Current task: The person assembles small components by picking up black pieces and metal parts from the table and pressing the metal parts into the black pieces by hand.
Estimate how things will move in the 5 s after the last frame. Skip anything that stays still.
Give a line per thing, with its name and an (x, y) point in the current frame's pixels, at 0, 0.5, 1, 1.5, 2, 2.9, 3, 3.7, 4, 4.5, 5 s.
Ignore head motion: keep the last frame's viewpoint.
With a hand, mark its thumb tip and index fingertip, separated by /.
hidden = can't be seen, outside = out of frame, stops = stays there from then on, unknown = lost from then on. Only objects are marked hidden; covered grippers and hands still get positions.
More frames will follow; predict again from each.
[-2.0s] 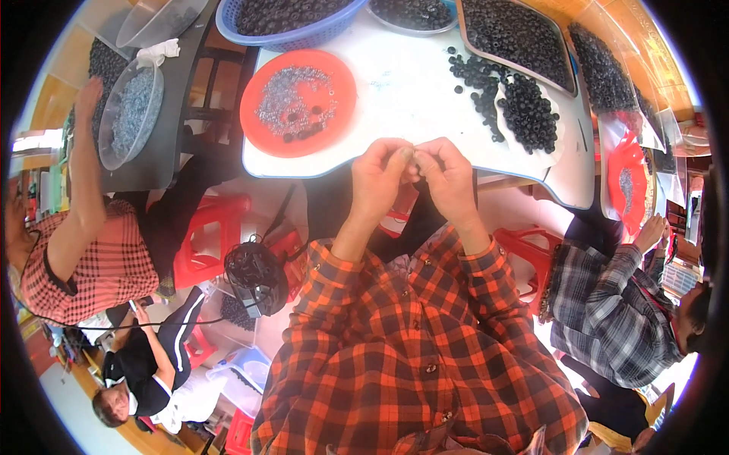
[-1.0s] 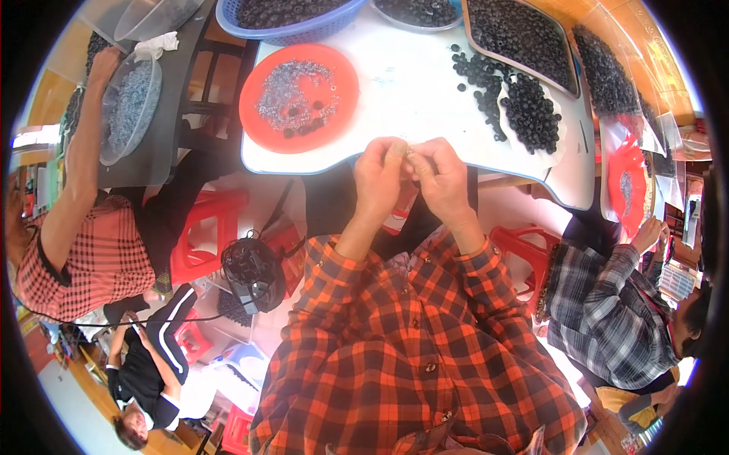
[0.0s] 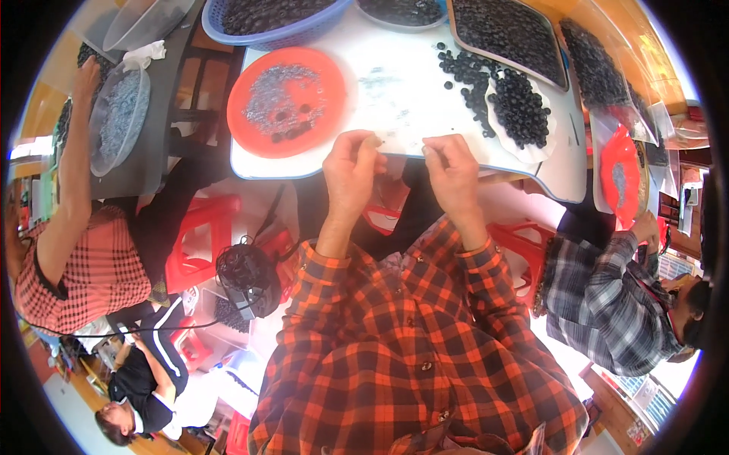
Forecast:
black round plastic piece: (448, 85) (448, 85) (448, 85) (448, 85) (448, 85) (448, 85) (448, 85) (448, 85) (446, 101) (441, 128) (426, 149)
small silver metal part: (379, 143) (398, 148) (399, 152) (394, 149) (403, 154) hidden hidden hidden hidden hidden hidden
left hand: (371, 138)/(372, 135) (392, 148)/(394, 144) (391, 151)/(393, 153) (386, 151)/(391, 155) (394, 157)/(392, 159) (388, 139)/(385, 133) (406, 146)/(403, 149) (448, 99)/(443, 95) (446, 92)/(443, 86) (434, 122)/(446, 118) (415, 145)/(428, 141)
right hand: (429, 146)/(429, 141) (407, 148)/(401, 154) (402, 154)/(401, 160) (401, 157)/(404, 153) (410, 153)/(407, 158) (419, 148)/(420, 146) (421, 151)/(423, 151) (464, 146)/(466, 140) (462, 146)/(464, 140) (462, 148)/(464, 142) (450, 156)/(448, 146)

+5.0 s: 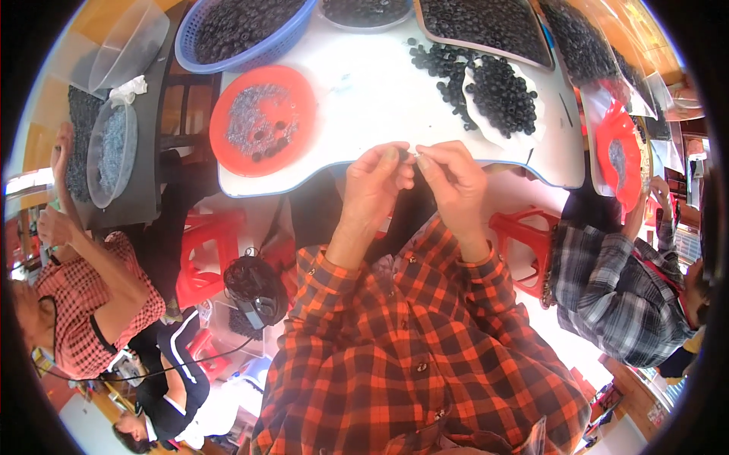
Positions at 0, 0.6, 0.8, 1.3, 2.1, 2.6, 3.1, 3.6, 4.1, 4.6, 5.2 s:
black round plastic piece: (402, 154) (403, 163) (402, 169) (406, 172) (411, 179) (409, 179) (400, 174) stops
small black insert: hidden hidden hidden hidden hidden (418, 136) (416, 141) (409, 159) (410, 165) (406, 171) (405, 171)
left hand: (390, 150)/(404, 145) (395, 161)/(405, 152) (394, 164)/(404, 157) (398, 167)/(409, 161) (401, 172)/(413, 168) (398, 172)/(411, 168) (388, 169)/(401, 161) (380, 167)/(394, 158) (386, 171)/(399, 160) stops
right hand: (426, 158)/(422, 148) (415, 166)/(413, 157) (414, 170)/(414, 165) (414, 172)/(417, 170) (452, 121)/(452, 118) (430, 144)/(429, 133) (422, 144)/(423, 139) (419, 161)/(413, 147) (418, 170)/(414, 160) (409, 175)/(408, 166) (408, 174)/(407, 166)

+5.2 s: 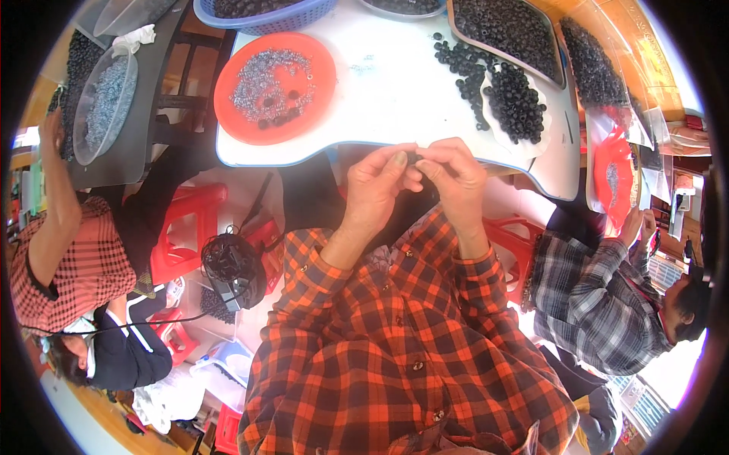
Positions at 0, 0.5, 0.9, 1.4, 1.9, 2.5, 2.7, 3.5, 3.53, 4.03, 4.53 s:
black round plastic piece: (410, 157) (411, 161) (406, 160) (398, 159) (395, 160) (405, 156) (407, 157) (320, 56) (311, 43) hidden hidden
left hand: (401, 156)/(413, 147) (402, 159)/(413, 151) (409, 162)/(413, 157) (389, 157)/(403, 146) (388, 155)/(400, 148) (403, 165)/(404, 146) (405, 166)/(408, 146) (345, 53)/(340, 49) (337, 38)/(332, 35) outside (386, 119)/(384, 109)
right hand: (421, 161)/(422, 152) (422, 163)/(423, 157) (417, 167)/(420, 162) (428, 164)/(426, 152) (420, 164)/(418, 153) (416, 159)/(415, 153) (419, 161)/(418, 155) (426, 124)/(430, 124) stops

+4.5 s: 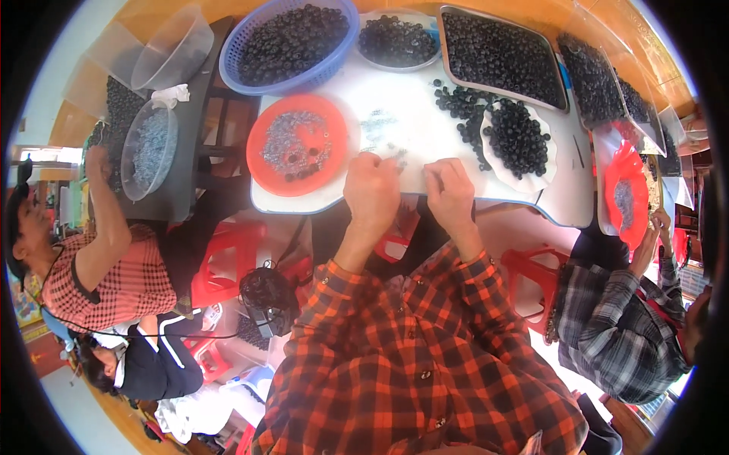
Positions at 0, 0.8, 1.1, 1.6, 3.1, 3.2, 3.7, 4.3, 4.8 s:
left hand: (395, 169)/(392, 160) (404, 170)/(399, 156) (405, 167)/(399, 160) (419, 187)/(417, 181) (409, 196)/(414, 198) (409, 195)/(414, 198) (400, 191)/(403, 190) (398, 189)/(397, 185) (379, 195)/(371, 187)
right hand: (431, 170)/(432, 169) (432, 171)/(433, 170) (432, 171)/(433, 170) (435, 180)/(434, 180) (419, 199)/(424, 196) (419, 198)/(424, 196) (421, 187)/(419, 182) (421, 190)/(419, 180) (414, 188)/(411, 180)

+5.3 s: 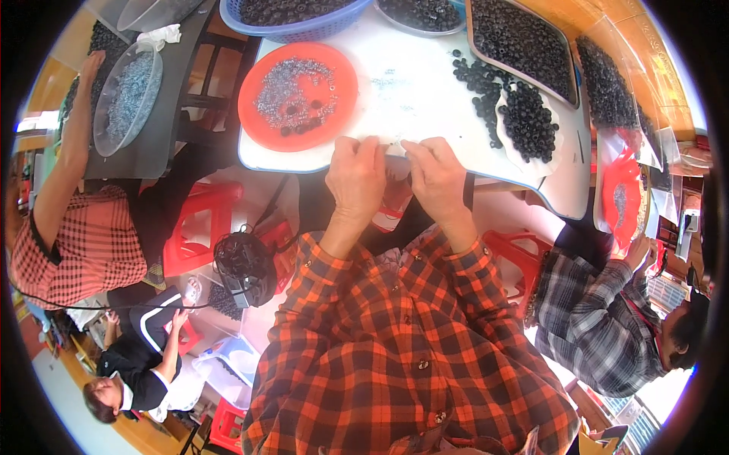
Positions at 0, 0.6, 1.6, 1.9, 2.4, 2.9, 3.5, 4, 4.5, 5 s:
left hand: (380, 149)/(376, 139) (370, 153)/(363, 143) (402, 181)/(406, 168) (395, 176)/(399, 165) (400, 180)/(405, 170) (403, 182)/(405, 172) (402, 178)/(403, 173) (398, 174)/(396, 178) (394, 169)/(393, 180) (390, 163)/(399, 178)
right hand: (416, 156)/(409, 144) (414, 153)/(409, 140) (415, 172)/(409, 178) (414, 175)/(408, 177) (420, 174)/(411, 176) (423, 172)/(411, 178) (416, 173)/(410, 182) (409, 176)/(409, 181) (402, 179)/(408, 178) (400, 181)/(407, 177)

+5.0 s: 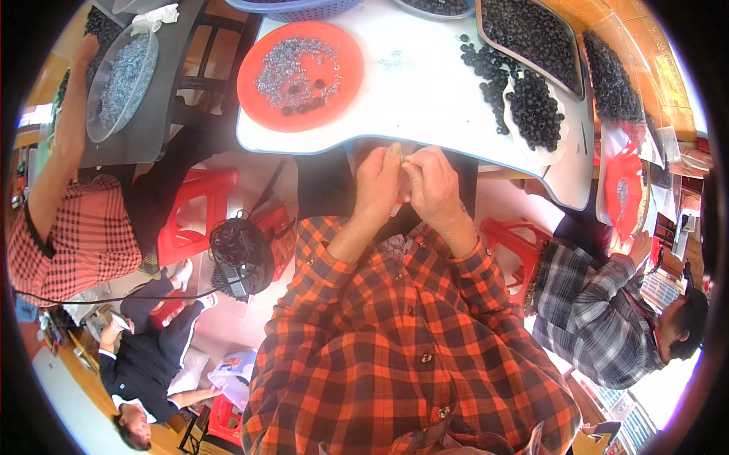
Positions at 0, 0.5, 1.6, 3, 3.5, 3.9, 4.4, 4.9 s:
left hand: (395, 146)/(404, 161) (402, 155)/(401, 157) (401, 149)/(408, 157) (397, 146)/(402, 149) (397, 146)/(402, 149) (405, 158)/(409, 154) (413, 163)/(413, 152) (402, 156)/(401, 159)
right hand: (406, 164)/(414, 160) (417, 158)/(411, 168) (414, 158)/(417, 163) (428, 138)/(430, 134) (418, 152)/(417, 156) (421, 153)/(413, 165) (428, 153)/(418, 163) (415, 159)/(412, 163)

